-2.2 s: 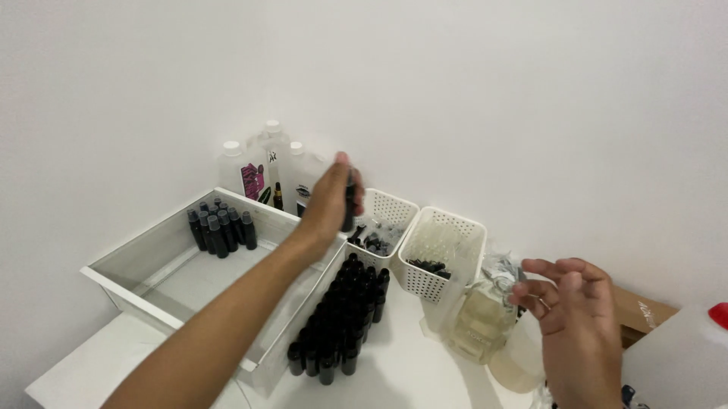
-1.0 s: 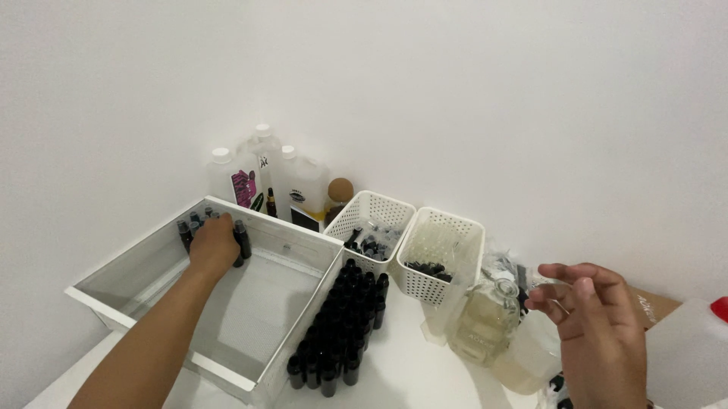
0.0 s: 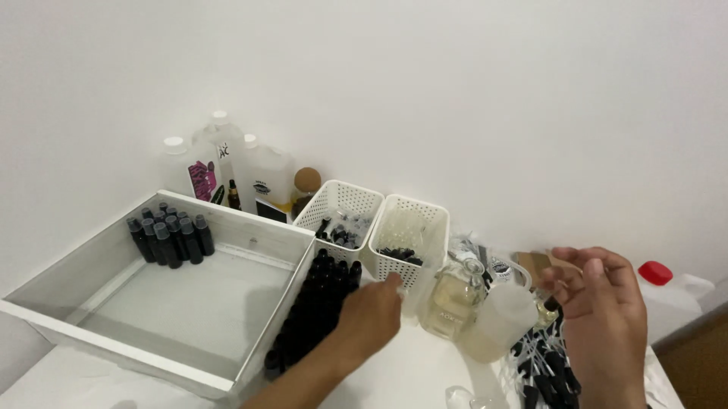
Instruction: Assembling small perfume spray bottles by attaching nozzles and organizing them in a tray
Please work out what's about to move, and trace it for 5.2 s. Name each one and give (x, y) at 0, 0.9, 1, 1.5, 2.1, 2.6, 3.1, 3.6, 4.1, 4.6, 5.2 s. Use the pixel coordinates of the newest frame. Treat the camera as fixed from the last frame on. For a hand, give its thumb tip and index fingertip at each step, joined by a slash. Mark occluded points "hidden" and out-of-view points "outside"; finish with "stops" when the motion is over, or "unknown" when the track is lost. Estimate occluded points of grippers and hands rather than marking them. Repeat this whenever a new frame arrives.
glass bottle of pale yellow liquid: (452, 300) (452, 300) (448, 299) (443, 315) (443, 329) (459, 316) (459, 321) (468, 319) stops
left hand: (395, 295)/(398, 294) (402, 330)/(397, 318) stops
right hand: (594, 263)/(583, 259) (446, 304)/(472, 282) (446, 304)/(475, 287) (421, 327)/(477, 303) (435, 331)/(468, 297) (452, 310)/(475, 255) (436, 314)/(448, 265) (438, 310)/(444, 265) (440, 308)/(445, 262) (436, 306)/(440, 258) (435, 305)/(439, 258)

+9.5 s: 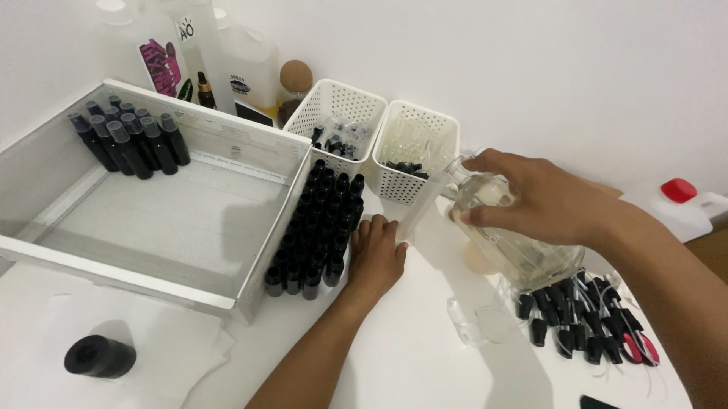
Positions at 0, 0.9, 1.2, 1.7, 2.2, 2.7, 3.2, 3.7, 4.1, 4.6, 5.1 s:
glass bottle of pale yellow liquid: (513, 226) (511, 226) (492, 232) (457, 234) (458, 224) stops
plastic squeeze wash bottle: (480, 257) (480, 257) (480, 257) (480, 257) (480, 257) (480, 257) (480, 257) (529, 239) (529, 253) stops
right hand: (465, 216)/(464, 165) (467, 216)/(464, 165) (460, 229)/(471, 175) (437, 242)/(469, 190) (453, 234)/(497, 182) (468, 231)/(492, 172) (526, 243)/(577, 223) (497, 263)/(537, 242) (510, 277)/(540, 244) (499, 280)/(539, 245) (501, 277)/(539, 247)

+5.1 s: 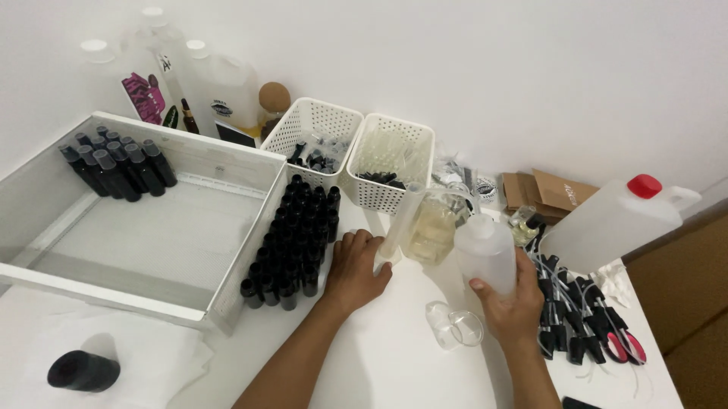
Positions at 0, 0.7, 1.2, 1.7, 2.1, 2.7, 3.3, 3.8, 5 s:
plastic squeeze wash bottle: (486, 257) (484, 257) (484, 257) (485, 259) (484, 259) (483, 259) (480, 259) (478, 259) (478, 231)
right hand: (475, 280)/(512, 249) (479, 281)/(515, 250) (479, 282)/(516, 250) (479, 280)/(514, 249) (477, 281)/(513, 250) (476, 281)/(512, 250) (475, 282)/(510, 250) (471, 282)/(508, 250) (508, 262)/(536, 229)

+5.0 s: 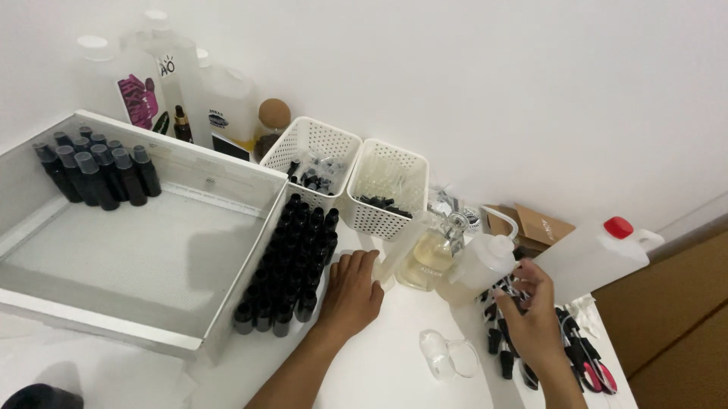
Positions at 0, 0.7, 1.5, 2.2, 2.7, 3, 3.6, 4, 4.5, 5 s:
small clear glass beaker: (447, 356) (411, 296) (371, 253) (384, 254) stops
translucent graduated cylinder: (400, 247) (400, 247) (437, 245) (441, 254) (434, 251) (433, 250) (432, 247) (433, 248) (431, 245) (430, 238)
left hand: (376, 285)/(376, 256) (416, 322)/(399, 266) (375, 272)/(363, 240) (389, 275)/(372, 251) stops
right hand: (498, 293)/(523, 262) (420, 311)/(428, 275) (437, 240)/(444, 220) (443, 257)/(428, 241) (437, 247)/(419, 239) (433, 246)/(416, 239) (433, 246)/(419, 241) (434, 247)/(420, 239) (432, 245)/(418, 238) (435, 240)/(420, 233)

